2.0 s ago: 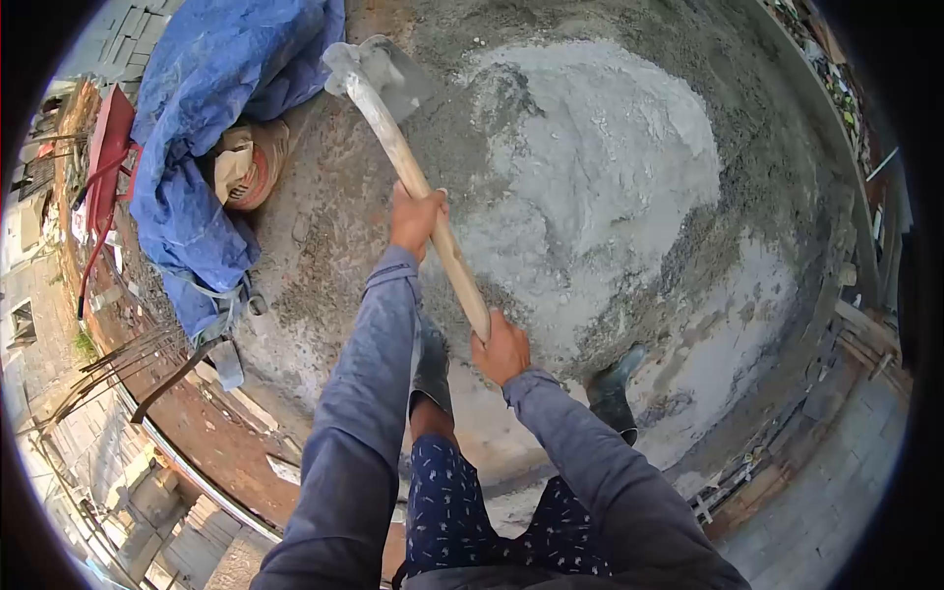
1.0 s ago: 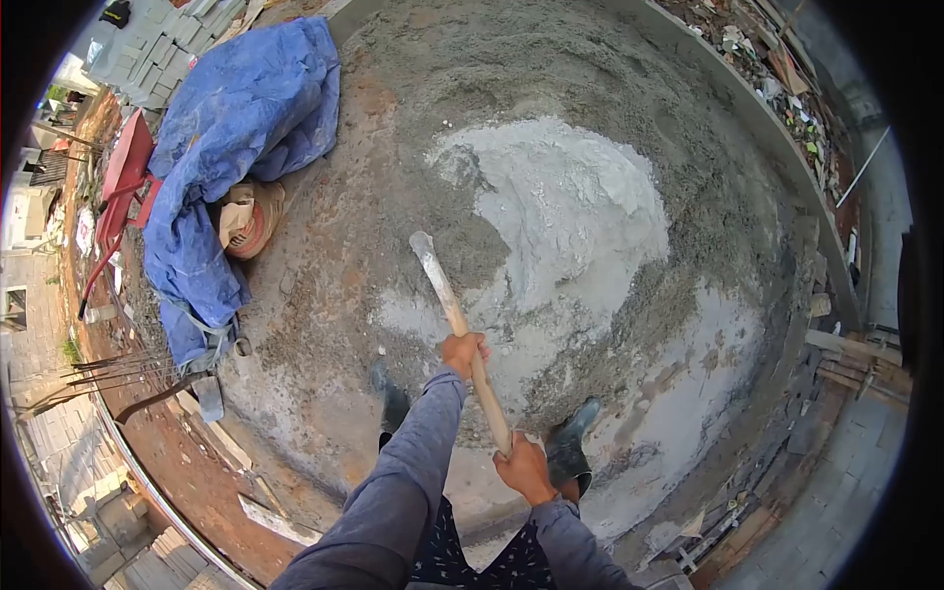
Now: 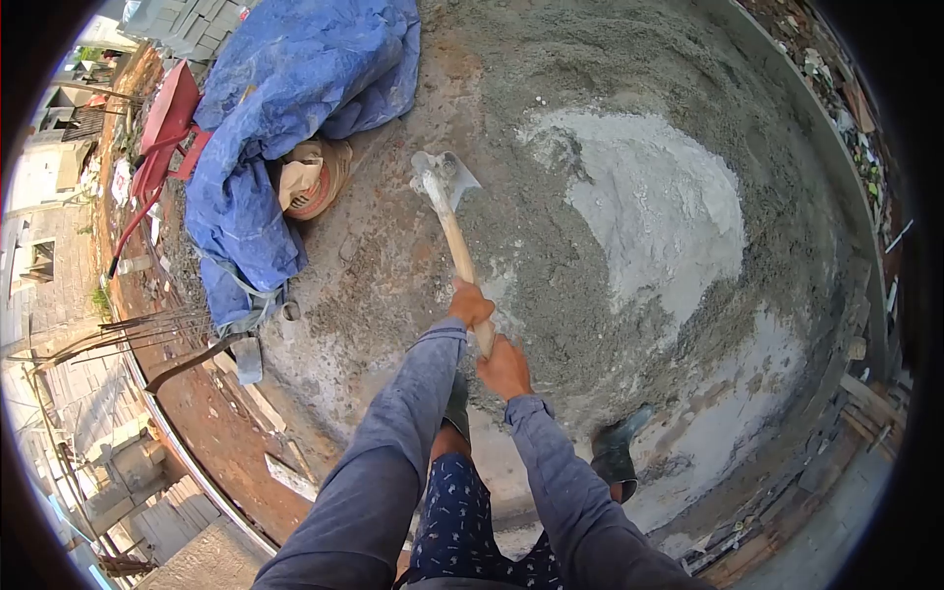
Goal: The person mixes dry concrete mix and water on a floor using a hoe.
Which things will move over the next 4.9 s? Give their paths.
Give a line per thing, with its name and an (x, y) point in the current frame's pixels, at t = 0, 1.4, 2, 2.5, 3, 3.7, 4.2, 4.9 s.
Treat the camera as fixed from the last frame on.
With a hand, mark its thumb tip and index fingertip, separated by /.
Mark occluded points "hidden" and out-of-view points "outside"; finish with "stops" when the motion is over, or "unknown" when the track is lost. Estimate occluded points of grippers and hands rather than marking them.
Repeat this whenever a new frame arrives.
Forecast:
wooden-handled hoe: (454, 240) (596, 386) (594, 304) (551, 417) (571, 251) (536, 343) (605, 307) (505, 285)
left hand: (487, 302)/(457, 287) (601, 403)/(597, 400) (609, 337)/(600, 331) (568, 467)/(559, 457) (596, 279)/(587, 278) (568, 392)/(555, 383) (616, 317)/(615, 321) (539, 327)/(522, 318)
right hand: (484, 358)/(497, 345) (586, 509)/(596, 500) (584, 458)/(598, 444) (522, 561)/(543, 543) (606, 403)/(617, 391) (554, 505)/(567, 494) (620, 432)/(629, 420) (539, 452)/(551, 440)

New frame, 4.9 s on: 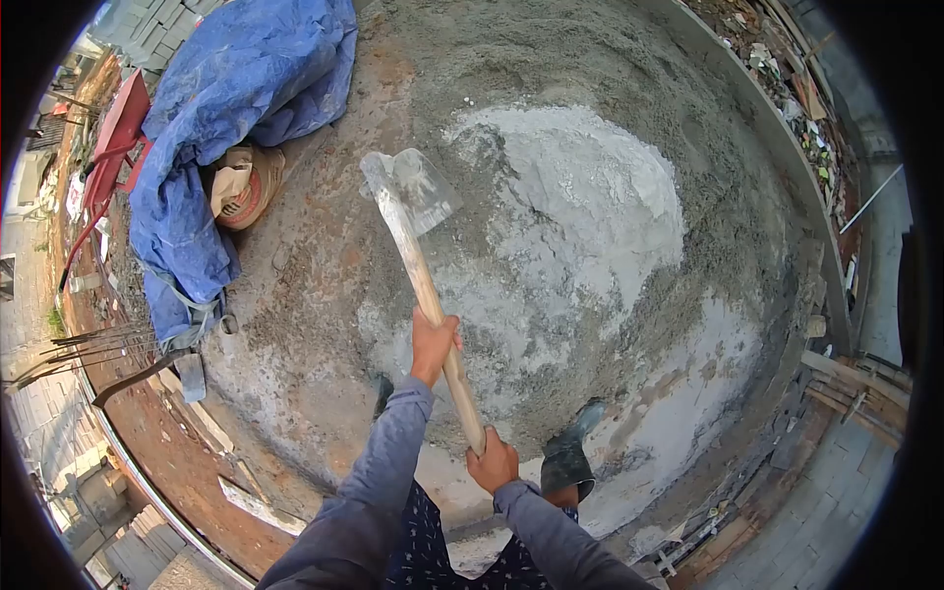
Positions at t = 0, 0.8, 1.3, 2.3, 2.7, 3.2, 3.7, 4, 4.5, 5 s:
wooden-handled hoe: (419, 276) (529, 433) (628, 396) (628, 411) (618, 446) (687, 400) (614, 457) (579, 468) (497, 357) (534, 454)
left hand: (456, 317)/(439, 309) (538, 434)/(528, 429) (649, 437)/(642, 435) (608, 441)/(599, 421) (592, 499)/(584, 483) (664, 420)/(660, 402) (593, 490)/(583, 484) (589, 464)/(581, 473) (512, 344)/(506, 359) (558, 466)/(555, 470)
right hand: (470, 450)/(482, 436) (568, 562)/(575, 549) (590, 527)/(600, 520) (560, 484)/(557, 479) (538, 566)/(542, 560) (629, 461)/(627, 455) (540, 558)/(545, 549) outside (553, 505)/(564, 490) (578, 580)/(586, 568)

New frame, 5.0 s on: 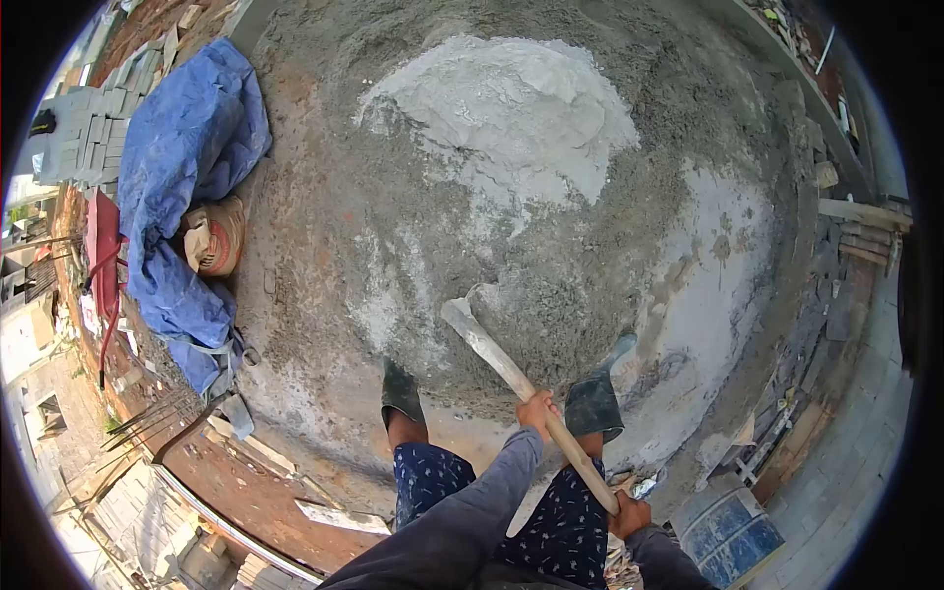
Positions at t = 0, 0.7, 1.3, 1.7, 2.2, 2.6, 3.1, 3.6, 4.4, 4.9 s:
wooden-handled hoe: (519, 383) (455, 245) (538, 401) (322, 305) (325, 304) (410, 372) (322, 409) (225, 488) (172, 419) (136, 211)
left hand: (548, 390)/(546, 395) (498, 281)/(478, 279) (581, 420)/(575, 422) (357, 309)/(357, 313) (371, 338)/(355, 334) (453, 371)/(455, 371) (330, 384)/(335, 396) (242, 454)/(243, 464) (195, 388)/(192, 392) (175, 218)/(175, 223)
right hand: (607, 515)/(615, 501) (522, 358)/(526, 337) (620, 535)/(629, 521) (440, 419)/(444, 401) (380, 392)/(388, 376) (520, 505)/(526, 477) (514, 487)/(506, 475) (229, 540)/(224, 512) (143, 459)/(170, 438) (96, 189)/(147, 164)

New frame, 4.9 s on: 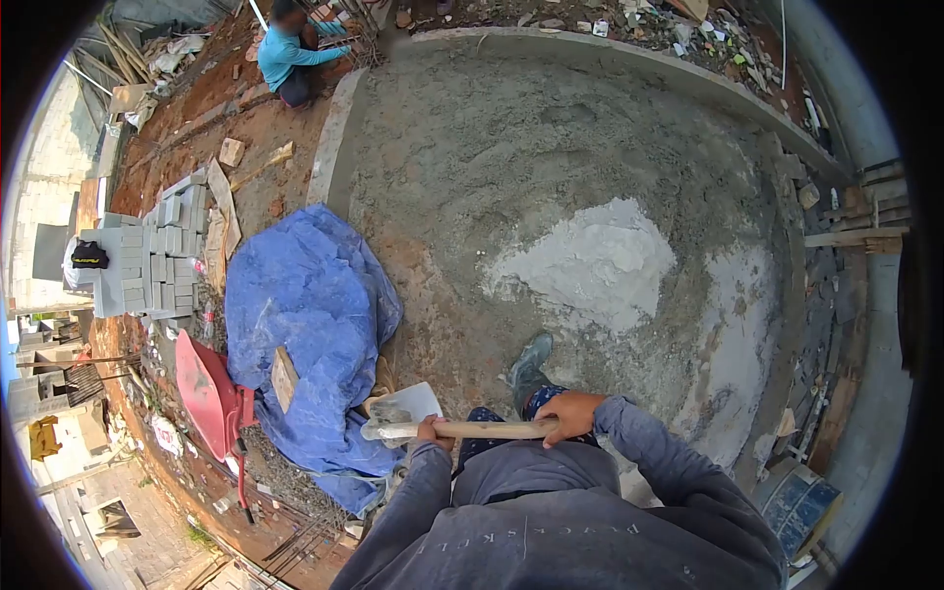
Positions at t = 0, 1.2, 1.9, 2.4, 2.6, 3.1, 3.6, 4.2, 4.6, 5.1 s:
wooden-handled hoe: (450, 429) (443, 58) (519, 236) (523, 262) (539, 296) (524, 261) (519, 284) (553, 351) (528, 297) (498, 185)
left hand: (433, 414)/(433, 417) (472, 63)/(461, 62) (517, 260)/(513, 260) (524, 253)/(519, 256) (537, 283)/(532, 289) (535, 258)/(529, 261) (517, 309)/(513, 308) (554, 352)/(550, 354) (538, 315)/(534, 318) (501, 209)/(496, 207)
right hand: (549, 449)/(540, 424) (461, 222)/(473, 212) (482, 300)/(491, 302) (509, 339)/(516, 341) (547, 388)/(553, 386) (542, 383)/(552, 370) (494, 358)/(506, 357) (556, 435)/(564, 428) (519, 409)/(529, 397) (479, 275)/(489, 269)

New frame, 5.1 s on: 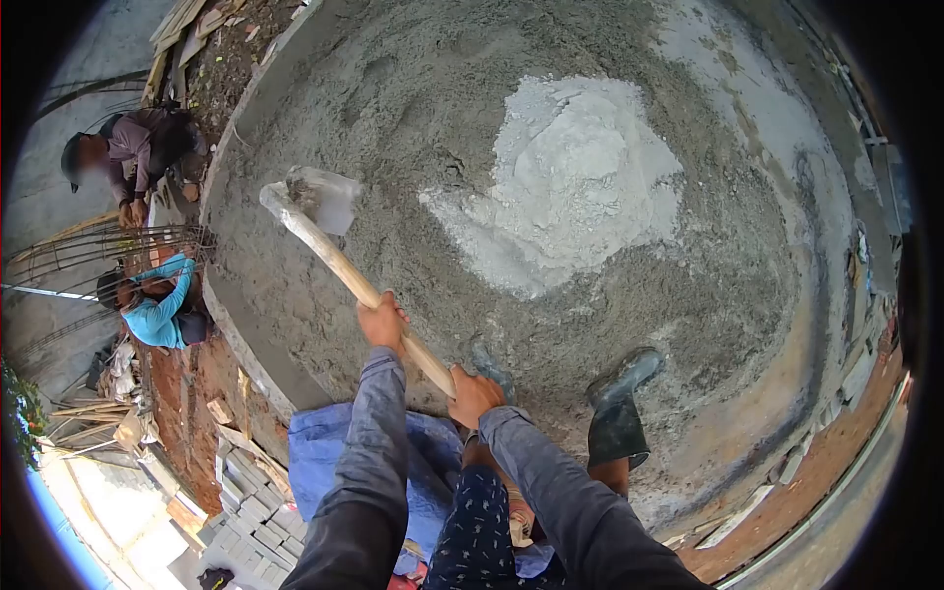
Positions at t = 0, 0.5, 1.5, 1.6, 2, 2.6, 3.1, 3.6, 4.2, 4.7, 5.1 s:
wooden-handled hoe: (351, 277) (577, 358) (416, 253) (492, 278) (561, 341) (680, 380) (435, 255) (496, 274) (594, 327) (596, 346) (433, 271)
left hand: (390, 293)/(384, 296) (591, 348)/(588, 353) (451, 260)/(436, 259) (514, 288)/(498, 284) (567, 330)/(562, 332) (689, 369)/(685, 376) (487, 255)/(478, 261) (519, 302)/(506, 298) (595, 311)/(590, 316) (659, 362)/(653, 367) (459, 285)/(449, 288)
right hand: (452, 400)/(457, 376) (657, 458)/(661, 441) (520, 390)/(528, 364) (547, 418)/(558, 399) (619, 451)/(626, 432) (756, 478)/(760, 463) (583, 416)/(587, 389) (534, 412)/(545, 398) (663, 455)/(666, 439) (711, 477)/(717, 462) (511, 412)/(520, 391)

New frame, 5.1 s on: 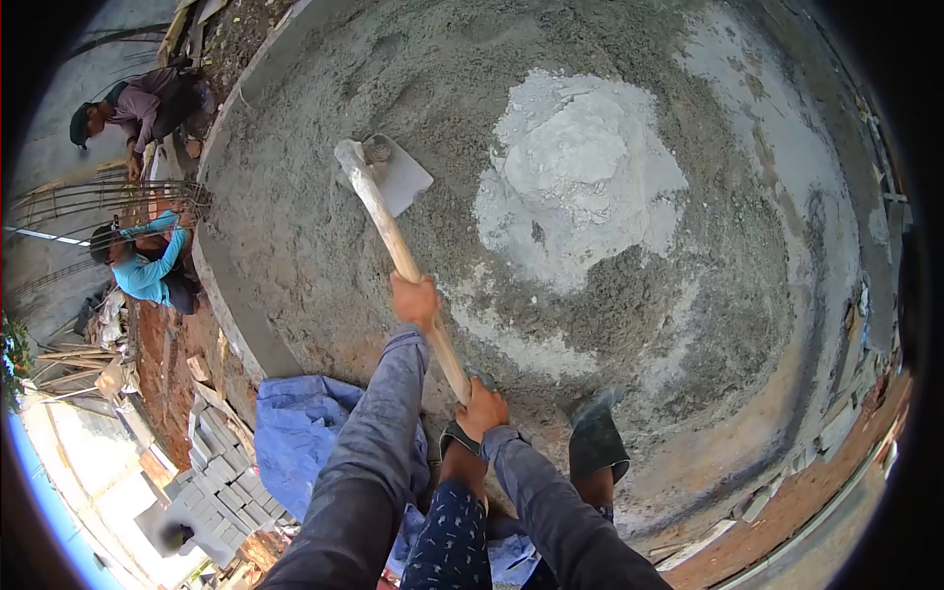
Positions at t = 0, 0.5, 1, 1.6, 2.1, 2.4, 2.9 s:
wooden-handled hoe: (401, 258) (524, 381) (656, 411) (446, 442) (362, 361) (433, 392) (597, 439)
left hand: (426, 276)/(416, 277) (541, 384)/(545, 388) (617, 366)/(621, 376) (438, 406)/(438, 413) (410, 377)/(411, 380) (497, 416)/(497, 418) (643, 431)/(641, 432)
right hand: (463, 413)/(476, 393) (601, 493)/(609, 472) (756, 507)/(758, 489) (602, 530)/(599, 498) (426, 427)/(429, 404) (516, 472)/(522, 450) (667, 509)/(677, 487)

